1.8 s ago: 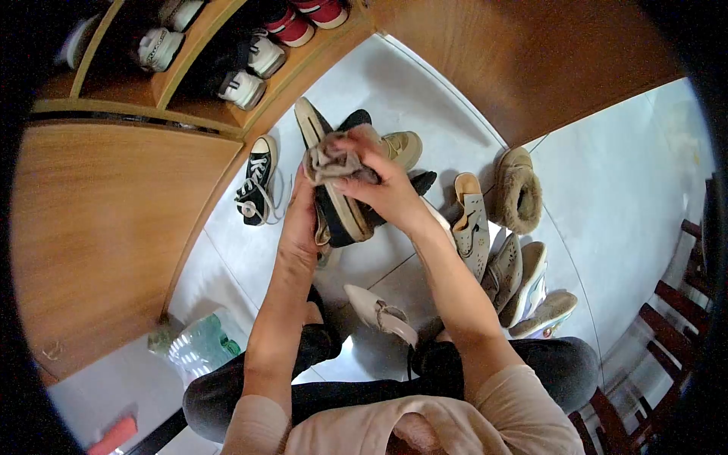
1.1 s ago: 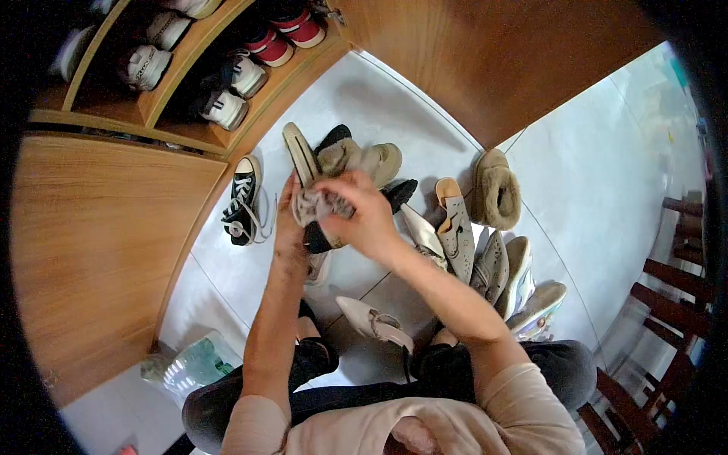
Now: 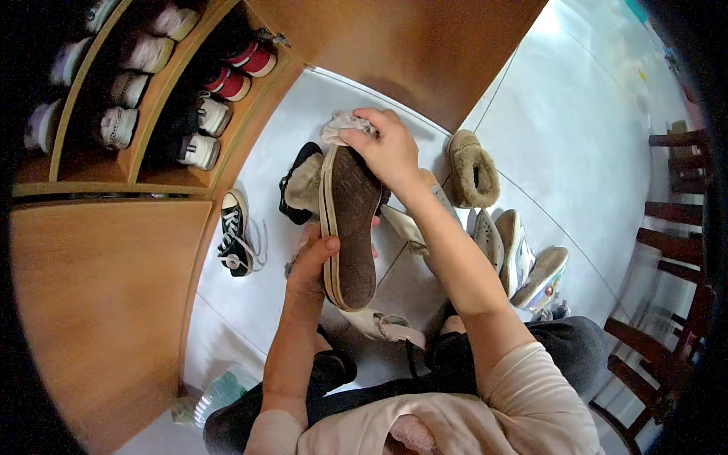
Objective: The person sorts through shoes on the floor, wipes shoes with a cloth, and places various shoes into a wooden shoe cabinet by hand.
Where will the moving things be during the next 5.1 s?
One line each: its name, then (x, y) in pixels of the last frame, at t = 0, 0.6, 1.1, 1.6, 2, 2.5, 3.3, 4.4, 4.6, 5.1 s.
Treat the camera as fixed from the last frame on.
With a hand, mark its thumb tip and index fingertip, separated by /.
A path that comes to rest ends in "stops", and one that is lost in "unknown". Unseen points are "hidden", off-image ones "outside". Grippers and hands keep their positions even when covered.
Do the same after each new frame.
black canvas sneaker: (349, 225) (335, 193) (292, 175) (212, 239) (233, 234) (242, 247) (256, 241) (256, 239) (242, 243) (202, 233)
black canvas sneaker: (234, 233) (234, 233) (234, 233) (234, 233) (234, 233) (234, 233) (218, 237) (219, 218) (247, 251) (129, 196)
grey-beige wiping cloth: (345, 127) (359, 144) (339, 179) (398, 142) stops
left hand: (339, 237)/(360, 211) (333, 206)/(331, 189) (280, 161)/(296, 158) (206, 233)/(219, 225) (228, 237)/(229, 233) (231, 251)/(238, 247) (256, 241)/(247, 242) (248, 244)/(258, 233) (234, 252)/(242, 234) (201, 257)/(209, 221)
right hand: (348, 137)/(360, 114) (353, 149)/(362, 141) (309, 194)/(320, 173) (295, 210)/(295, 184) (291, 266)/(291, 249) (277, 276)/(279, 259) (268, 273)/(275, 246) (252, 278)/(277, 256) (244, 288)/(265, 257) (235, 284)/(232, 221)

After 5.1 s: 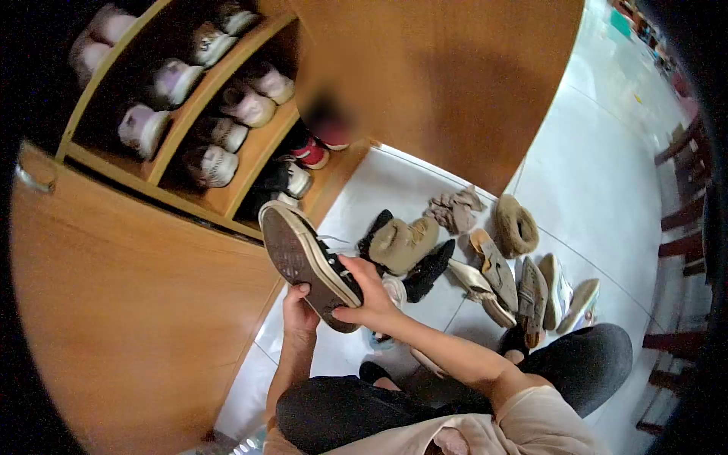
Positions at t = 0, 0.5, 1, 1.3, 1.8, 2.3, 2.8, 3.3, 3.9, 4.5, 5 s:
black canvas sneaker: (309, 267) (276, 278) (300, 243) (304, 228) (256, 184) (270, 158) (263, 154) (292, 134) (354, 118) (324, 172) (263, 277)
black canvas sneaker: (284, 208) (298, 281) (202, 175) (192, 181) (53, 134) hidden hidden hidden hidden hidden hidden
wooden cabinet door with metal handle: (136, 307) (136, 307) (136, 307) (136, 307) (136, 307) (136, 307) (136, 307) (82, 309) (121, 374) (134, 397) (130, 420)
left hand: (305, 288)/(310, 261) (253, 288)/(277, 270) (280, 245)/(299, 229) (297, 235)/(285, 213) (235, 201)/(239, 180) (261, 169)/(249, 146) (244, 167)/(240, 151) unknown
right hand: (337, 313)/(342, 258) (330, 290)/(331, 240) (387, 247)/(346, 232) (348, 289)/(355, 221) (305, 297)/(332, 169) (349, 252)/(347, 153) (335, 258)/(343, 148) (384, 199)/(370, 127) (470, 170)/(429, 118) (439, 214)/(394, 156) (354, 310)/(313, 242)

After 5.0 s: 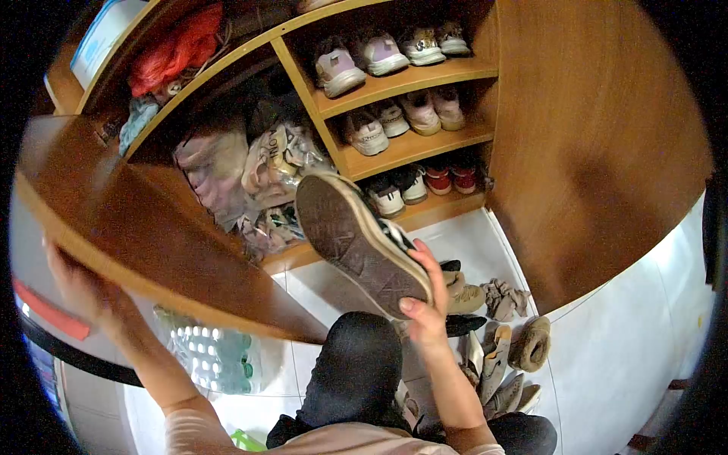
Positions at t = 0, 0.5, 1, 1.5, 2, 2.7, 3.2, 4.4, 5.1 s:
black canvas sneaker: (364, 245) (311, 236) (284, 200) (274, 120) (292, 118) (297, 136) stops
black canvas sneaker: hidden (277, 187) (297, 175) (297, 107) (314, 117) hidden hidden hidden hidden
wooden cabinet door with metal handle: (148, 245) (143, 276) (228, 245) stops
white pointed slingback shoe: (407, 406) (407, 406) (407, 406) (407, 406) (407, 406) (407, 406) (405, 394) (442, 369) (437, 356)
white pointed slingback shoe: (472, 358) (472, 358) (472, 358) (472, 358) (472, 358) (472, 358) (472, 358) (464, 369) (458, 363)
left hand: (53, 246)/(58, 219) (53, 336)/(50, 314) (215, 252)/(209, 232) (269, 125)/(271, 111) (283, 120)/(288, 117) (335, 192)/(331, 180) (395, 363)/(410, 365) (432, 350)/(450, 332) (427, 369)/(441, 337)
right hand: (407, 306)/(413, 250) (333, 284)/(342, 236) (293, 244)/(304, 199) (269, 152)/(273, 119) (275, 145)/(279, 120) (455, 259)/(458, 247) (405, 417)/(414, 402) (441, 399)/(449, 399) (422, 391)/(436, 388)

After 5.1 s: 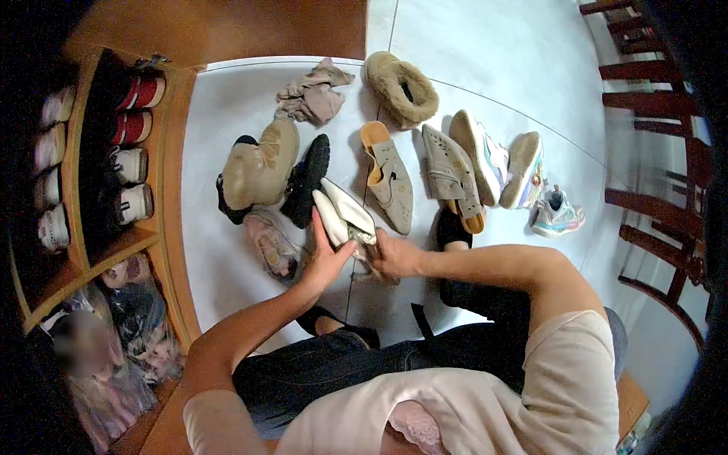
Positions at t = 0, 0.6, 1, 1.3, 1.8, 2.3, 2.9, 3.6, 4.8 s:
white pointed slingback shoe: (333, 223) (258, 199) (125, 240) (76, 297) (160, 388) hidden (69, 404) (59, 354) hidden
white pointed slingback shoe: (351, 213) (296, 183) (209, 156) (172, 152) (215, 255) (81, 374) (63, 364) hidden hidden
grey perforated mule: (388, 176) (388, 176) (388, 176) (388, 176) (388, 176) (388, 176) (388, 176) (388, 176) (354, 178)
grey perforated mule: (452, 176) (452, 176) (452, 176) (452, 176) (452, 176) hidden hidden hidden (436, 183)
left hand: (347, 241)/(311, 206) (278, 188)/(273, 177) (223, 193)/(183, 168) (180, 215)/(152, 176) (224, 330)/(204, 261) (123, 432)/(109, 418) (61, 384)/(57, 364) (63, 347)/(58, 348) (347, 167)/(341, 169)
right hand: (373, 261)/(379, 237) (328, 249)/(333, 194) (267, 242)/(264, 168) (193, 224)/(127, 189) (251, 288)/(175, 249) (113, 405)/(68, 373) (94, 393)/(67, 381) (147, 266)/(140, 249) (441, 165)/(437, 158)

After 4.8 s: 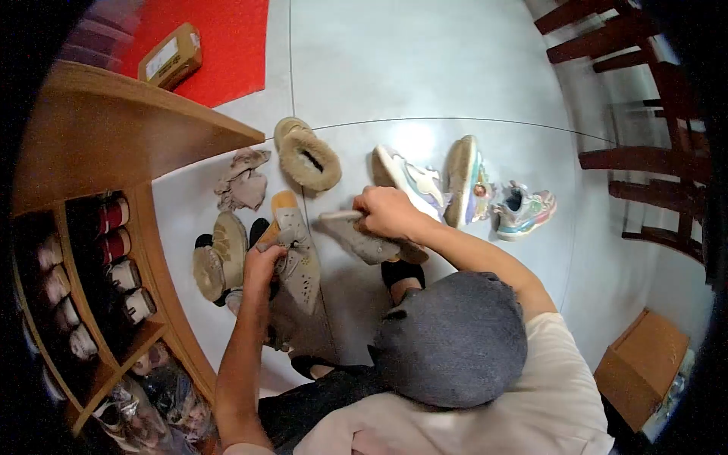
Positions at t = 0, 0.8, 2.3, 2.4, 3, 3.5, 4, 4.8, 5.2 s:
grey perforated mule: (296, 250) (287, 256) (272, 297) (267, 306) (184, 357) (197, 313) (209, 280) (119, 373) (138, 363)
grey perforated mule: (366, 237) (324, 219) (314, 273) (308, 267) (217, 257) (201, 282) (214, 270) (114, 352) (145, 346)
small pastel sneaker: (524, 212) (523, 210) (382, 153) stops
left hand: (281, 248)/(281, 246) (369, 246)/(369, 212) (268, 285)/(259, 269) (260, 288)/(252, 271) (182, 352)/(175, 341) (208, 306)/(190, 298) (229, 278)/(223, 283) (137, 375)/(128, 354) (170, 359)/(155, 346)
right hand: (364, 220)/(361, 211) (520, 202)/(555, 205) (294, 269)/(279, 266) (305, 277)/(285, 272) (227, 245)/(227, 215) (225, 297)/(221, 276) (238, 294)/(228, 272) (149, 372)/(123, 333) (179, 366)/(147, 341)

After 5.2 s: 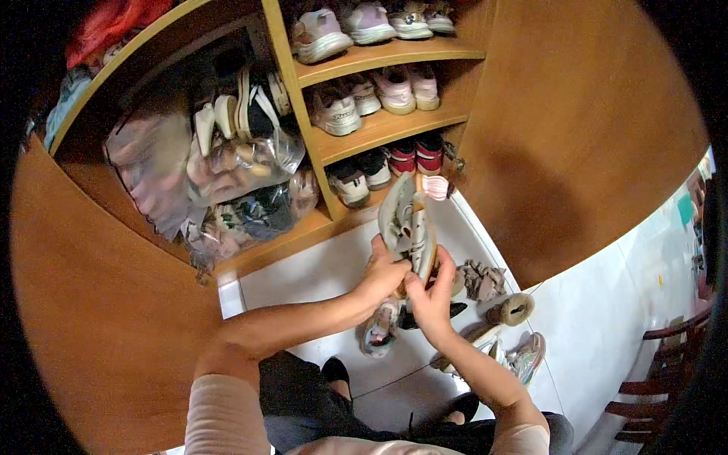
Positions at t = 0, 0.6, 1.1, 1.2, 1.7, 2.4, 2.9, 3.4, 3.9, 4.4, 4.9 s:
grey perforated mule: (397, 222) (395, 248) (408, 199) (410, 183) (401, 154) (392, 153) hidden hidden hidden hidden hidden
grey perforated mule: (422, 237) (417, 256) (428, 202) (431, 186) (412, 148) (404, 151) (398, 147) (392, 144) stops
tan fur-lined boot: (453, 281) (453, 281) (453, 281) (453, 281) (453, 281) (453, 281) (453, 281) (446, 276) (446, 267) (442, 297) (396, 280)
tan fur-lined boot: (511, 309) (511, 309) (511, 309) (511, 309) (511, 309) (511, 309) (511, 309) (511, 309) (516, 309) (510, 307) (439, 263)
left hand: (407, 262)/(394, 236) (427, 279)/(404, 258) (432, 227)/(412, 212) (431, 208)/(412, 193) (402, 147)/(400, 145) (392, 153)/(389, 145) (423, 156)/(430, 138) (427, 290)/(431, 259) (428, 264)/(429, 242) (420, 320)/(424, 308) (376, 315)/(382, 303)
right hand: (412, 276)/(440, 246) (407, 295)/(427, 274) (428, 232)/(443, 215) (431, 215)/(444, 197) (406, 144)/(413, 135) (404, 143)/(409, 136) (445, 208)/(445, 197) (459, 301)/(458, 287) (494, 326)/(494, 320) (510, 309)/(514, 306) (446, 285)/(452, 279)

